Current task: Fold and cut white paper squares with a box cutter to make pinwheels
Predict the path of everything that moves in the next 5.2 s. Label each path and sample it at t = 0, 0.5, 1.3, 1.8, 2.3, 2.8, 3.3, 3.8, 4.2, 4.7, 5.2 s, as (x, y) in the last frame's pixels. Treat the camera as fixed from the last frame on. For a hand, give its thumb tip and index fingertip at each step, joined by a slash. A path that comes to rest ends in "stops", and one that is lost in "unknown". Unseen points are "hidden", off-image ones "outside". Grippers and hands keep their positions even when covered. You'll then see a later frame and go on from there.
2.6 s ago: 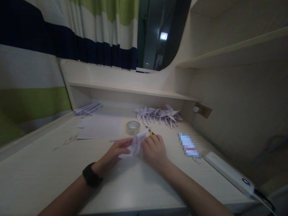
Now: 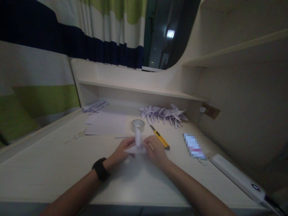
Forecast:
white paper pinwheel: (138, 146) (137, 148) (139, 150) (141, 149) (154, 132) (157, 130) (158, 131) (156, 132) (147, 138) (148, 136) (148, 135)
rolled white paper stick: (124, 138) (124, 138) (124, 138) (124, 138) (124, 138) (139, 136) (133, 137) (133, 142) (129, 152) hidden hidden
left hand: (141, 145)/(141, 146) (141, 149)/(138, 153) (139, 144)/(137, 152) (141, 147)/(142, 150) (135, 129)/(135, 134) (135, 136)/(135, 138) (138, 133)/(139, 133) (143, 134)/(144, 135) (147, 137)/(150, 136) (147, 134)/(148, 131) (146, 134)/(148, 131)
right hand: (144, 143)/(144, 146) (144, 144)/(144, 147) (146, 144)/(142, 145) (145, 145)/(144, 148) (155, 135)/(154, 135) (158, 132)/(157, 132) (159, 133)/(157, 131) (157, 133)/(156, 133) (154, 136)/(152, 136) stops

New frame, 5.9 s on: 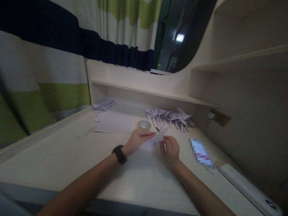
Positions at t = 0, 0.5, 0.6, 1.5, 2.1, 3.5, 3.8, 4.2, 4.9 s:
rolled white paper stick: hidden hidden hidden hidden hidden hidden (143, 155) (144, 155) (148, 147)
left hand: (154, 137)/(155, 134) (153, 137)/(155, 133) (154, 137)/(155, 133) (153, 138)/(157, 134) (153, 139)/(156, 137) (159, 143)/(161, 137) (157, 142)/(159, 140) (156, 141)/(159, 140) (156, 139)/(158, 135)
right hand: (161, 142)/(160, 142) (160, 142)/(159, 144) (160, 142)/(159, 144) (162, 139)/(160, 141) (159, 140)/(159, 142) (158, 139)/(157, 138) (159, 138)/(159, 139) (160, 138)/(160, 140) (163, 135)/(165, 139)

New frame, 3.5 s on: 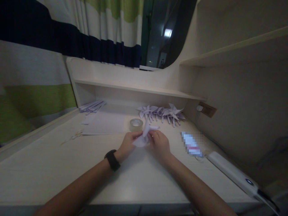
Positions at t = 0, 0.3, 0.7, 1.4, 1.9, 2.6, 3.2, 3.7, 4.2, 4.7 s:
white paper pinwheel: (145, 137) (146, 135) (147, 134) (151, 129) (157, 122) (153, 120) (148, 119) (143, 117) (137, 117) (141, 114)
rolled white paper stick: hidden (135, 153) (136, 153) (141, 145) (146, 136) (148, 138) (144, 136) (142, 134) (141, 135) (145, 132)
left hand: (149, 139)/(151, 134) (148, 139)/(150, 137) (147, 138)/(150, 137) (147, 136)/(149, 132) (146, 139)/(147, 139) (151, 146)/(150, 144) (147, 142)/(146, 140) (146, 139)/(144, 141) (145, 137)/(144, 140) (139, 130)/(138, 128)
right hand: (150, 136)/(148, 135) (150, 135)/(151, 135) (151, 134)/(152, 136) (154, 131)/(156, 135) (165, 126)/(167, 122) (151, 132)/(152, 140) (158, 130)/(158, 133) (148, 140)/(146, 141) (144, 141)/(144, 141) (147, 139)/(147, 141)

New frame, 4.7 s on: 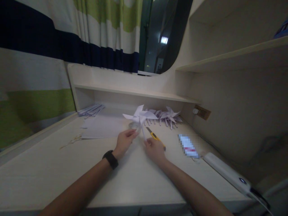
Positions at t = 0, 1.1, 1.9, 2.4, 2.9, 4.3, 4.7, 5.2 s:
white paper pinwheel: (140, 117) (164, 114) stops
rolled white paper stick: (144, 134) (163, 121) (162, 121) (162, 121) (162, 121) hidden hidden hidden
white paper sheet: (103, 127) (103, 127) (103, 127) (103, 127) (105, 127) (115, 156) (129, 176) (131, 157)
left hand: (138, 132)/(137, 131) (141, 146)/(144, 144) (140, 146)/(141, 142) (115, 137)/(115, 130) (111, 132)/(112, 133) (83, 137)/(82, 141) (99, 148)/(88, 154) (125, 135)/(120, 140)
right hand: (146, 141)/(146, 143) (163, 126)/(164, 126) (164, 127)/(164, 127) (157, 136)/(155, 135) (158, 137)/(155, 138) (141, 140)/(142, 140) (148, 142)/(149, 144) (162, 125)/(154, 128)

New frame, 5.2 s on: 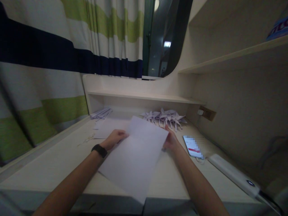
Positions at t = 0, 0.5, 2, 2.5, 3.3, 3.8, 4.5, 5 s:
white paper sheet: (136, 155) (138, 138) (131, 140) (137, 155) (141, 162) (139, 162) (137, 160) (140, 158)
left hand: (130, 135)/(126, 140) (128, 135)/(128, 133) (121, 129)/(120, 128) (131, 136)/(130, 132) (133, 138)/(133, 136) (133, 137)/(133, 137) (131, 134)/(130, 134) (132, 135)/(130, 132)
right hand: (164, 125)/(158, 129) (150, 139)/(148, 137) (142, 146)/(140, 139) (145, 136)/(146, 130) (145, 137)/(150, 137) (147, 136)/(151, 138) (144, 139)/(144, 139) (145, 140)/(146, 138)

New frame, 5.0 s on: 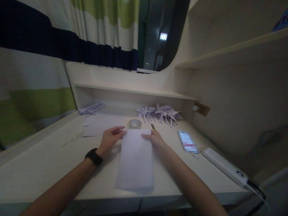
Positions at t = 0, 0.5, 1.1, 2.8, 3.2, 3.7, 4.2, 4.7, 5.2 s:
white paper sheet: (136, 157) (138, 156) (138, 155) (137, 152) (140, 153) (138, 158) (139, 163) (138, 160) (141, 166)
left hand: (127, 132)/(125, 129) (127, 132)/(126, 129) (127, 131)/(126, 129) (125, 130)/(124, 130) (123, 127)/(123, 125) (120, 129)/(120, 127) (119, 133)/(118, 130) (117, 134)/(115, 132) (114, 136)/(116, 133)
right hand: (141, 136)/(142, 134) (142, 136)/(143, 135) (142, 135)/(142, 134) (147, 126)/(150, 136) (150, 120)/(151, 129) (149, 127)/(152, 136) (151, 135)/(148, 141) (147, 141)/(147, 149) (150, 145)/(152, 154)

